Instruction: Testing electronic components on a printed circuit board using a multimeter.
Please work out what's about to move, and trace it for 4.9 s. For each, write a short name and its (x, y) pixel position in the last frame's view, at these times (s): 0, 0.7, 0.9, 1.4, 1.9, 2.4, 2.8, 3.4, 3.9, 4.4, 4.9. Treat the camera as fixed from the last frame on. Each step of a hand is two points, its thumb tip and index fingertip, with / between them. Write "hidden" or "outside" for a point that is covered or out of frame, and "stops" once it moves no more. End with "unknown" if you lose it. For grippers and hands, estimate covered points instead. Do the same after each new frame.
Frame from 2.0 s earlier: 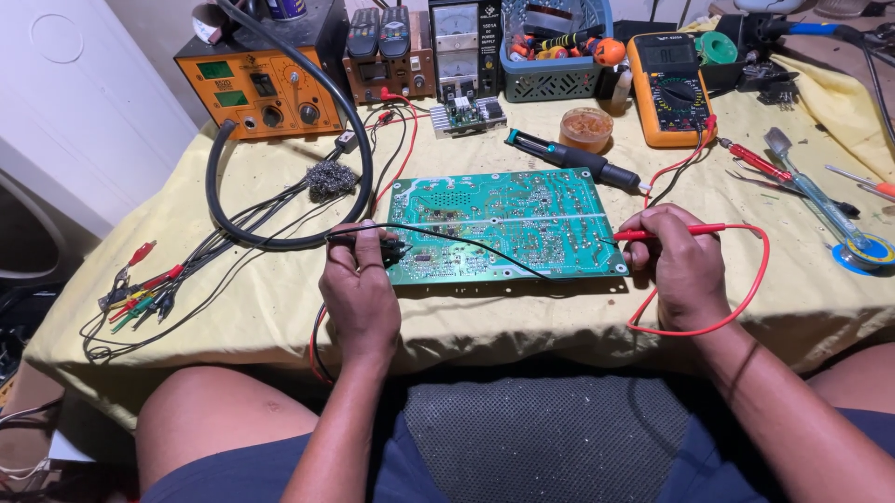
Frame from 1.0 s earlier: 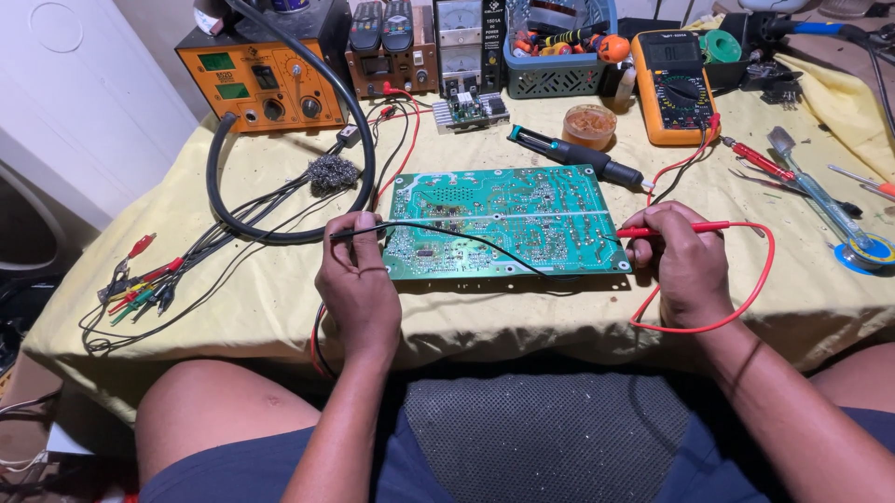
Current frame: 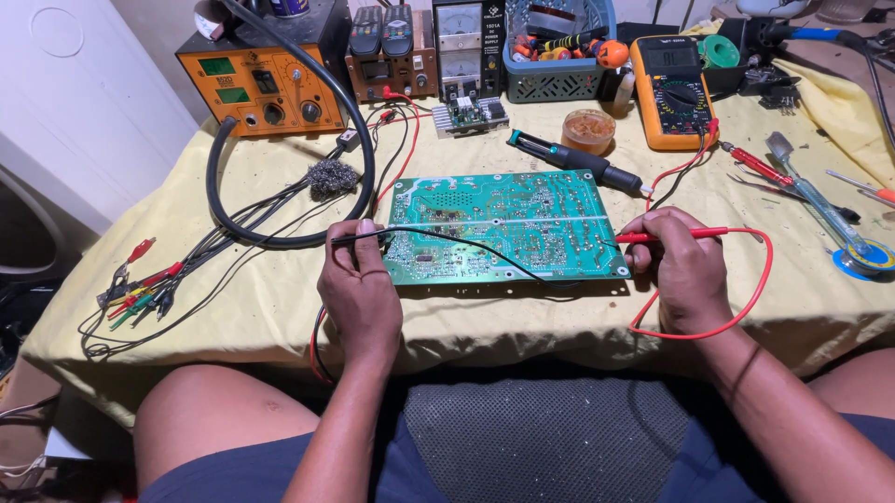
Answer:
black multimeter probe: (351, 239) (352, 239) (352, 239) (352, 239) (353, 239) (346, 243) (348, 242) (350, 236) (436, 152) (479, 158) (482, 162)
left hand: (359, 227)/(374, 236) (360, 228)/(374, 235) (360, 228)/(374, 236) (360, 228)/(375, 236) (360, 227)/(373, 236) (355, 223)/(369, 231) (354, 224)/(369, 234) (359, 224)/(371, 236) (450, 141)/(460, 148) (496, 163)/(502, 155) (499, 163)/(504, 159)

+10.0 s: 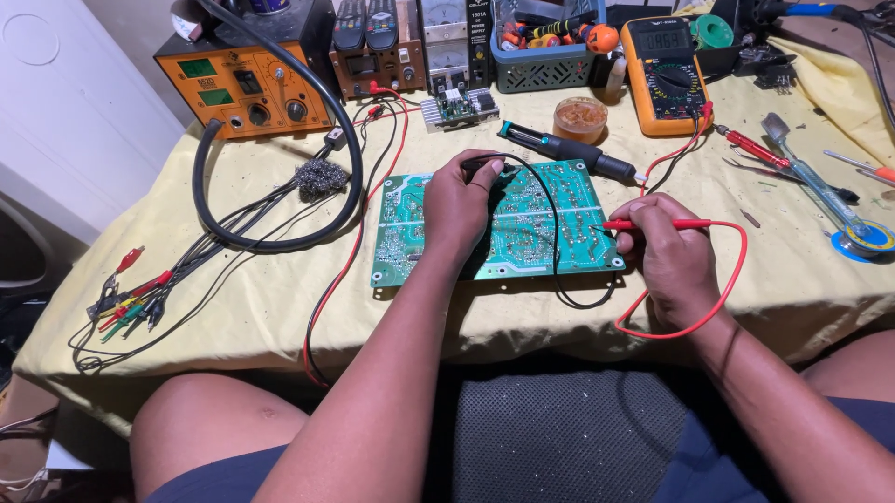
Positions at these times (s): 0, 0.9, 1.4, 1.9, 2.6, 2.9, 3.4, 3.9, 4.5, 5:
red multimeter probe: (652, 225) (675, 233) (673, 231) (679, 226) (660, 226) stops
right hand: (632, 212)/(611, 217) (659, 220)/(650, 233) (660, 220)/(647, 230) (663, 209)/(651, 220) (652, 195)/(630, 217) (654, 201)/(632, 220) stops

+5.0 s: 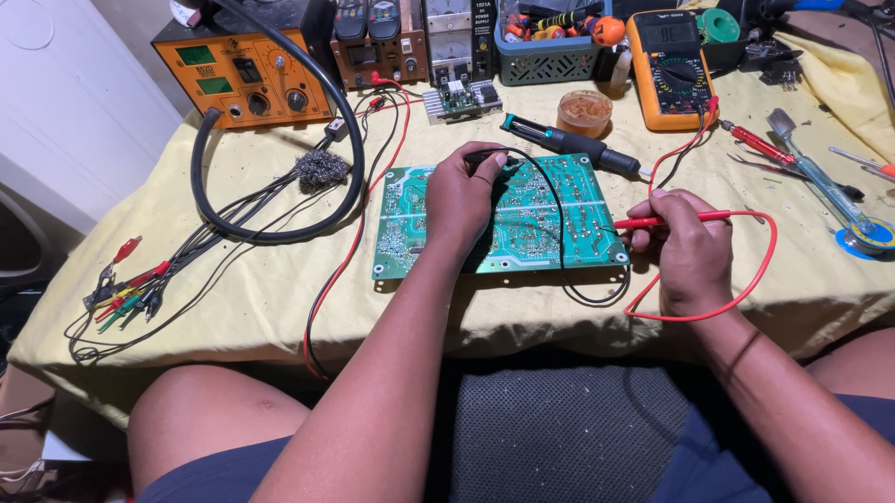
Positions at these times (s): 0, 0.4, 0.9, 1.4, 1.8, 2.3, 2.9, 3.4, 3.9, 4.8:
black multimeter probe: (478, 155) (479, 154) (478, 154) (495, 184) (469, 276) (382, 287) (342, 300) (337, 298) (333, 284) (343, 212)
left hand: (501, 156)/(505, 154) (502, 155)/(505, 153) (502, 156)/(505, 154) (521, 176)/(531, 176) (492, 267)/(504, 264) (405, 282)/(411, 273) (358, 278)/(371, 278) (353, 275)/(364, 276) (348, 265)/(360, 266) (354, 199)/(364, 210)

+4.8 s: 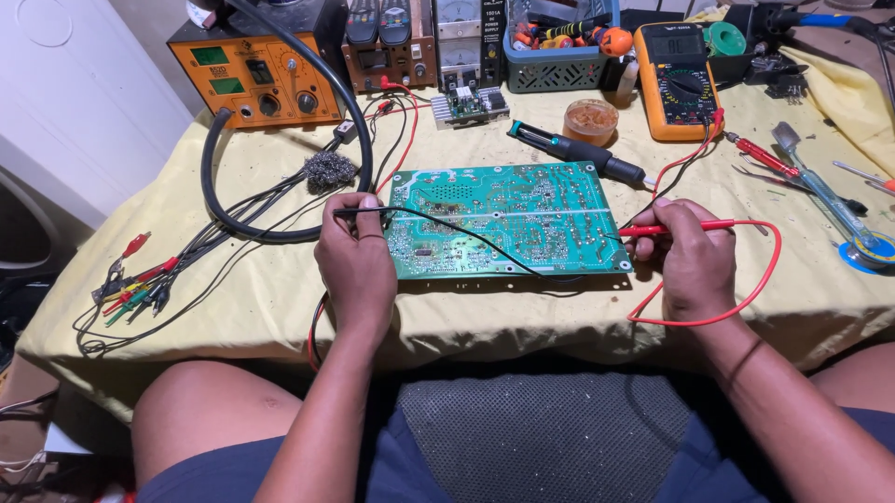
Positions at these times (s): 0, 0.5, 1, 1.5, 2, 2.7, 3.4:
black multimeter probe: (352, 212) (353, 188) (361, 181) (362, 187) (361, 188) (361, 189) (336, 222)
left hand: (364, 200)/(373, 211) (365, 177)/(374, 188) (377, 164)/(387, 172) (378, 167)/(388, 171) (377, 168)/(387, 171) (377, 171)/(386, 178) (354, 199)/(366, 199)
right hand: (663, 206)/(643, 225) (662, 206)/(641, 223) (660, 209)/(638, 227) (678, 201)/(660, 230) stops

